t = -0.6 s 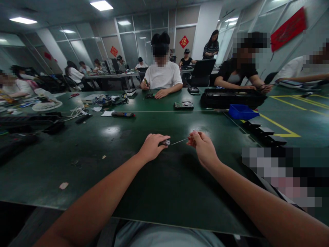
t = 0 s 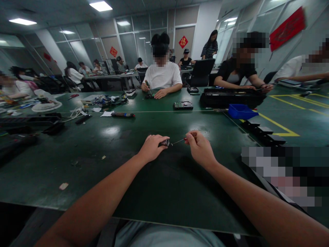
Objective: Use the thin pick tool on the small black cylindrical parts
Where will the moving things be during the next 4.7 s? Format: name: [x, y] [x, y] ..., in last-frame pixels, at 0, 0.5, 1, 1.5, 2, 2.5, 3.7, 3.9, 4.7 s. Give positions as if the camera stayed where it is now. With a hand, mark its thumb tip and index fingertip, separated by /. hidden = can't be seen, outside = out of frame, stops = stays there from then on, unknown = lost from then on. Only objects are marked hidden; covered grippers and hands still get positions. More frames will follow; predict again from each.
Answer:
black cylindrical part with silver rim: [165, 143] [161, 139] [167, 149] [156, 138] [106, 131] [45, 146] [34, 152] stops
left hand: [166, 147]/[170, 139] [167, 142]/[166, 135] [172, 151]/[173, 146] [163, 137]/[164, 137] [107, 125]/[110, 125] [46, 142]/[44, 139] [37, 151]/[35, 145] stops

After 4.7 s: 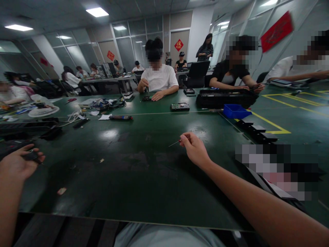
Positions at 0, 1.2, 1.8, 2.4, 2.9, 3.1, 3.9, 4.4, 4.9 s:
black cylindrical part with silver rim: [32, 156] [103, 128] [163, 142] [160, 143] [162, 144] [161, 143] [163, 141] [161, 139] [166, 146]
left hand: [36, 155]/[33, 149] [105, 124]/[108, 117] [164, 145]/[169, 138] [162, 147]/[165, 139] [164, 147]/[168, 140] [164, 147]/[167, 139] [164, 143]/[168, 136] [163, 143]/[165, 135] [166, 148]/[172, 142]
right hand: [182, 135]/[180, 139] [182, 135]/[180, 139] [181, 137]/[179, 139] [184, 135]/[182, 135] [183, 136]/[181, 136] [179, 136]/[184, 146] [181, 133]/[176, 139] [181, 134]/[180, 133] [184, 126]/[182, 135]

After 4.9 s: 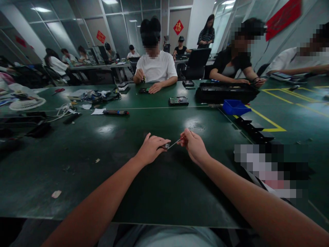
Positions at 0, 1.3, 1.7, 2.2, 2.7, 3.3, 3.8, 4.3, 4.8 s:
black cylindrical part with silver rim: [164, 146] [157, 137] [167, 149] [163, 146] [101, 135] [20, 160] [22, 158] [25, 155] [27, 152]
thin pick tool with red handle: [179, 141] [185, 138] [187, 137] [186, 138] [186, 139] [183, 140] stops
left hand: [165, 149]/[170, 142] [161, 140]/[161, 130] [171, 151]/[173, 150] [169, 150]/[169, 149] [104, 127]/[107, 128] [26, 156]/[23, 155] unknown
right hand: [184, 127]/[181, 135] [189, 133]/[185, 135] [191, 132]/[187, 134] [192, 132]/[187, 135] [190, 133]/[185, 135] [188, 133]/[184, 136] stops

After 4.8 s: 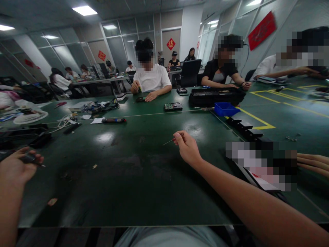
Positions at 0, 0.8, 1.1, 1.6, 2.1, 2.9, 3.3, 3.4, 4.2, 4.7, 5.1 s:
black cylindrical part with silver rim: [29, 158] [137, 133] [157, 144] [156, 144] [156, 144] [156, 145] [155, 143] [155, 144] [157, 144] stops
left hand: [36, 153]/[32, 149] [140, 131]/[143, 124] [159, 148]/[162, 137] [158, 148]/[161, 140] [159, 148]/[161, 139] [159, 148]/[161, 140] [157, 147]/[159, 138] [157, 147]/[159, 139] [159, 148]/[162, 139] stops
right hand: [176, 133]/[174, 137] [177, 134]/[175, 138] [174, 136]/[172, 140] [177, 135]/[174, 136] [176, 135]/[173, 136] [173, 134]/[179, 148] [172, 140]/[170, 141] [172, 138]/[170, 142] [177, 133]/[175, 136] [178, 132]/[176, 136] [175, 136]/[173, 137]

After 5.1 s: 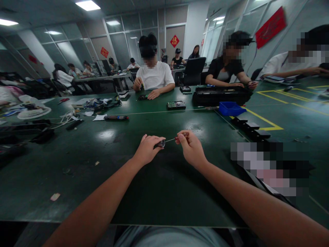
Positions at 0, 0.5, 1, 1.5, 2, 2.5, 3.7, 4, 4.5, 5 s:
black cylindrical part with silver rim: [160, 143] [160, 145] [160, 146] [158, 143] [157, 143] [164, 144] [66, 144] [37, 155] [18, 166] [21, 165]
left hand: [161, 147]/[166, 139] [161, 148]/[165, 140] [162, 149]/[165, 141] [161, 146]/[162, 139] [164, 144]/[162, 141] [167, 146]/[168, 141] [62, 141]/[66, 137] [36, 152]/[37, 149] [21, 164]/[17, 159] [27, 162]/[23, 158]

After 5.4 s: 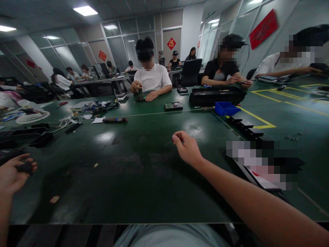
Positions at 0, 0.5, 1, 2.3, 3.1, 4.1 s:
black cylindrical part with silver rim: [25, 167] [81, 142] [146, 138] [157, 143] [157, 143] [159, 145]
left hand: [32, 165]/[30, 158] [84, 139]/[86, 133] [148, 134]/[153, 128] [160, 147]/[162, 138] [160, 146]/[161, 138] [161, 147]/[165, 138]
right hand: [174, 136]/[173, 138] [174, 136]/[173, 138] [174, 136]/[173, 139] [176, 134]/[174, 135] [172, 138]/[170, 140] [180, 129]/[177, 134]

